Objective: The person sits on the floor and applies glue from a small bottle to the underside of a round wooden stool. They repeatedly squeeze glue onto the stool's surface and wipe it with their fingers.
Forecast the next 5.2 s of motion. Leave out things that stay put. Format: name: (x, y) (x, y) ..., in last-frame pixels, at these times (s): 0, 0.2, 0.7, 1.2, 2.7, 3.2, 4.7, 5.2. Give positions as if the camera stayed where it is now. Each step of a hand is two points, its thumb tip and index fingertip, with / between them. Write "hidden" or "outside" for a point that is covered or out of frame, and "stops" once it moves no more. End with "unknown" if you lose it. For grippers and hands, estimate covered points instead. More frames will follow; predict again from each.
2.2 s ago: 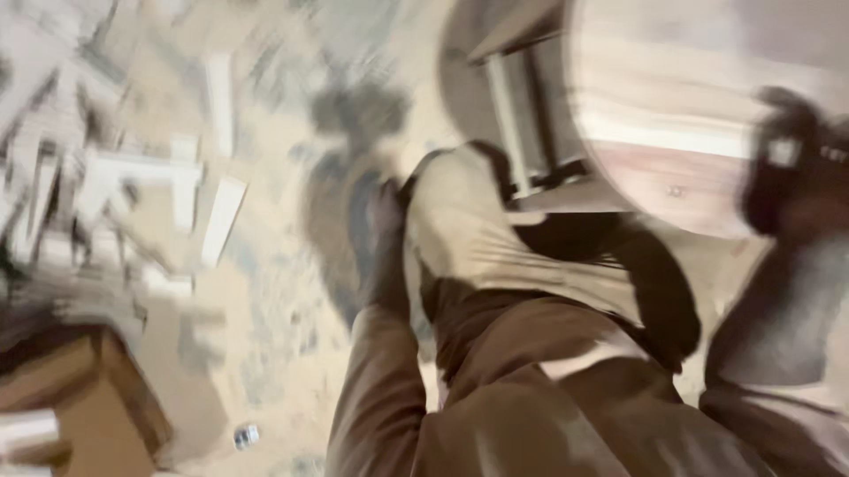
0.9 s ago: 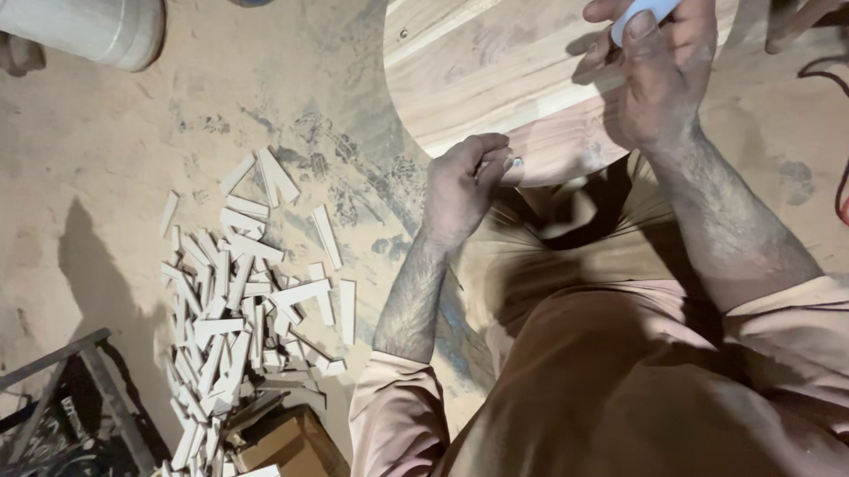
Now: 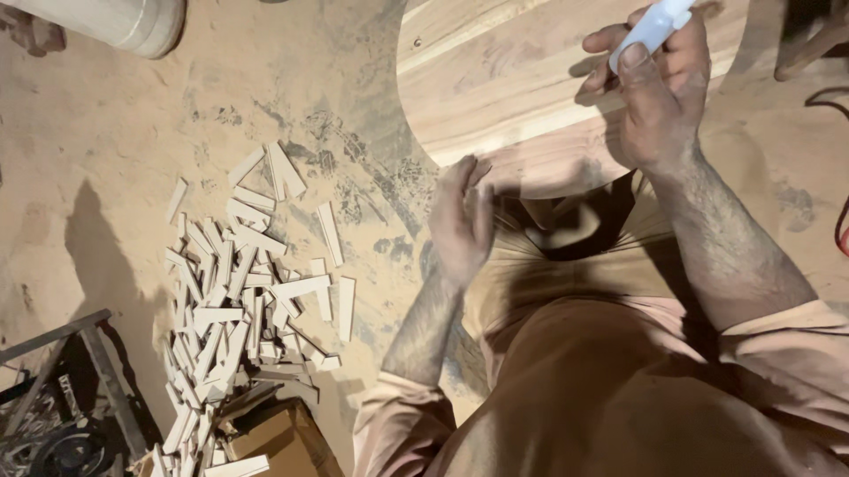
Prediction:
small translucent white glue bottle: (650, 32) (648, 35) (651, 34) (653, 32) (629, 128) (638, 121) (644, 109) (663, 103)
left hand: (488, 180)/(470, 151) (511, 212)/(474, 171) (527, 220)/(488, 163) (526, 219)/(501, 166) (535, 222)/(520, 207) (538, 221)/(526, 208) (533, 220)/(524, 210) (421, 280)/(413, 274)
right hand: (633, 50)/(635, 32) (635, 51)/(636, 34) (638, 50)/(641, 32) (638, 51)/(643, 32) (617, 142)/(624, 124) (630, 132)/(632, 116) (637, 121)/(646, 103) (633, 120)/(641, 106)

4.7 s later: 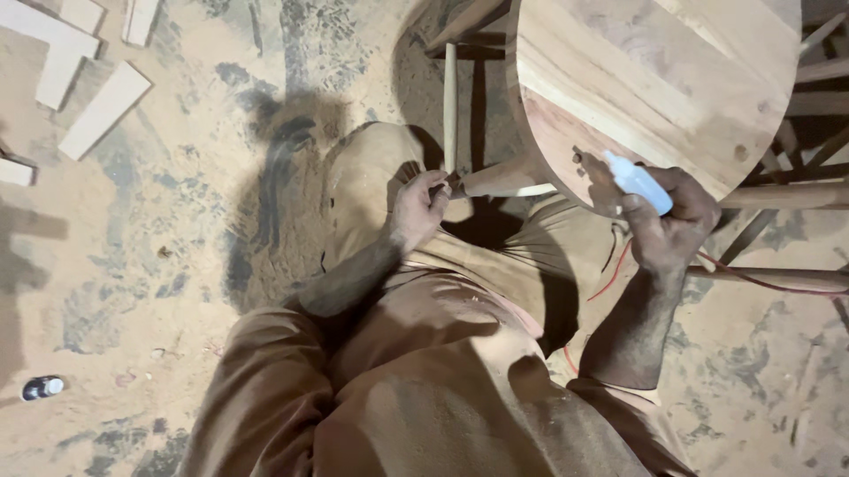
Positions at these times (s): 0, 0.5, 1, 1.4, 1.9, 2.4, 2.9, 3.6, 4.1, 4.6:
small translucent white glue bottle: (641, 186) (649, 191) (656, 196) (662, 200) (655, 186) (658, 142) (652, 141) (649, 138) (646, 137) (642, 138)
left hand: (448, 188)/(444, 172) (279, 160)/(272, 145) (322, 144)/(307, 124) (337, 140)/(324, 118) (320, 141)/(309, 121) (353, 114)/(338, 71) (485, 124)/(480, 64) (516, 117)/(528, 58) (533, 143)/(556, 95) (535, 148)/(560, 108)
right hand: (634, 190)/(640, 181) (609, 182)/(611, 174) (613, 190)/(624, 177) (649, 217)/(657, 204) (643, 201)/(649, 183) (652, 162)/(649, 133) (649, 163)/(639, 132) (646, 159)/(634, 131) (643, 158)/(634, 132) (636, 156)/(629, 135)

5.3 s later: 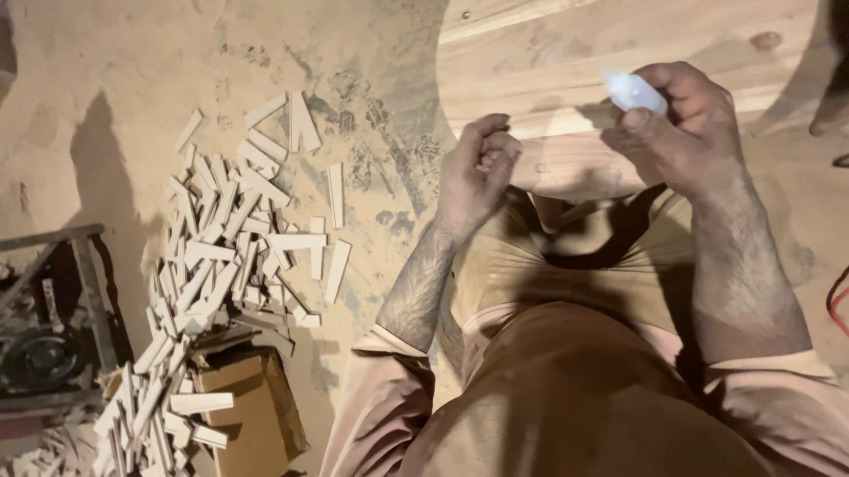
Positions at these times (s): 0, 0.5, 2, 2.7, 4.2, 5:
small translucent white glue bottle: (635, 94) (643, 91) (652, 86) (662, 80) (651, 75) (630, 107)
left hand: (510, 151)/(499, 120) (541, 221)/(532, 170) (447, 214)/(437, 178) (475, 209)/(468, 194) (472, 187)/(475, 140) (515, 283)/(511, 183)
right hand: (628, 114)/(629, 92) (638, 114)/(641, 90) (647, 109)/(650, 88) (658, 106)/(661, 85) (629, 91)/(663, 74) (578, 210)/(582, 173)

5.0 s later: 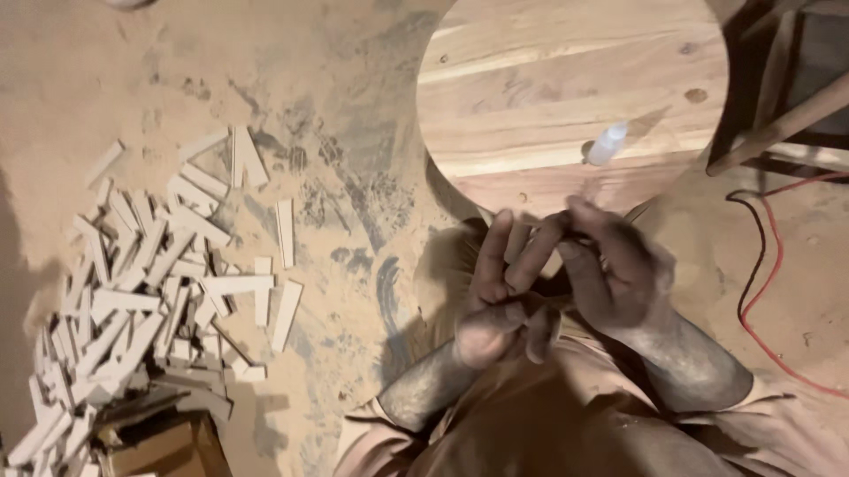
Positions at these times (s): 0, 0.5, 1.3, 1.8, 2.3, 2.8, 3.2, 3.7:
left hand: (518, 310)/(505, 213) (517, 320)/(479, 223) (504, 319)/(459, 233) (480, 313)/(456, 221) (493, 310)/(450, 226) (489, 308)/(454, 225) (499, 306)/(442, 237) (484, 309)/(447, 224)
right hand: (574, 236)/(580, 201) (549, 233)/(531, 217) (523, 243)/(507, 237) (497, 249)/(498, 229) (502, 245)/(506, 233) (499, 243)/(504, 244) (515, 244)/(508, 231) (499, 246)/(497, 227)

